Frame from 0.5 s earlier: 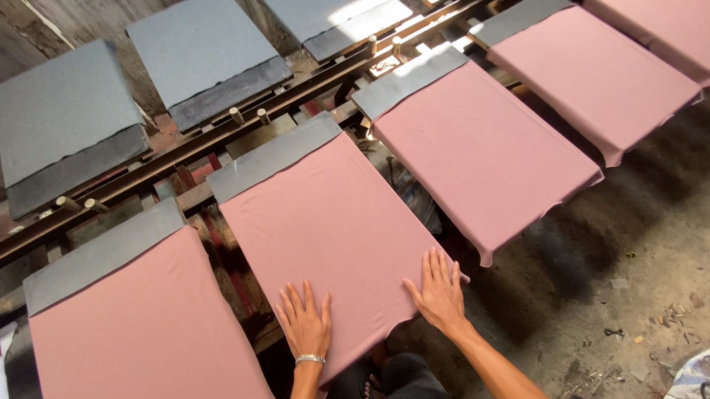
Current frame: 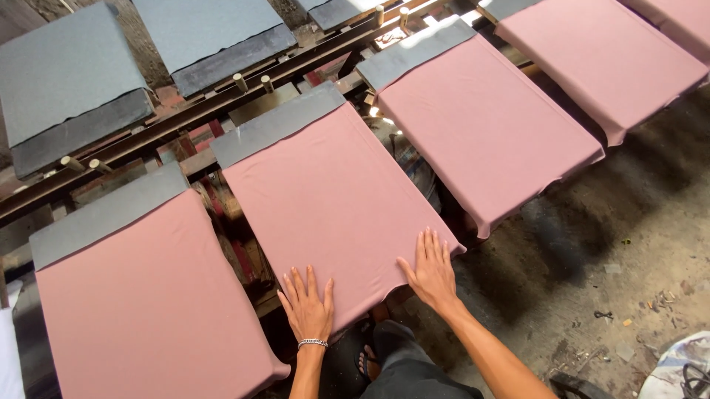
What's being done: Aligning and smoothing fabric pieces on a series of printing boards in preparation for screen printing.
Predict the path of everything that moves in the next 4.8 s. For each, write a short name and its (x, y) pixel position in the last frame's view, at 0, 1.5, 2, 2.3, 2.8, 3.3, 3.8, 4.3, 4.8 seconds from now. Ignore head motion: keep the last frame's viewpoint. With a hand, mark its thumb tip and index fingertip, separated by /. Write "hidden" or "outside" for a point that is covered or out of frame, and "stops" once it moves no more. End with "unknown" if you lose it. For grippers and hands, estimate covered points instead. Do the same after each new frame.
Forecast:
left hand: (331, 285)/(307, 266) (326, 276)/(304, 264) (327, 274)/(306, 263) (326, 272)/(307, 262) (324, 270)/(304, 260) (321, 272)/(301, 264) (312, 281)/(303, 269) (296, 291)/(292, 275) (311, 317)/(297, 307)
right hand: (398, 256)/(420, 230) (331, 167)/(331, 138) (340, 142)/(332, 117) (335, 224)/(313, 201) (337, 180)/(331, 146) (357, 195)/(358, 165) (362, 306)/(357, 270) (347, 337)/(351, 297) (333, 312)/(334, 279)

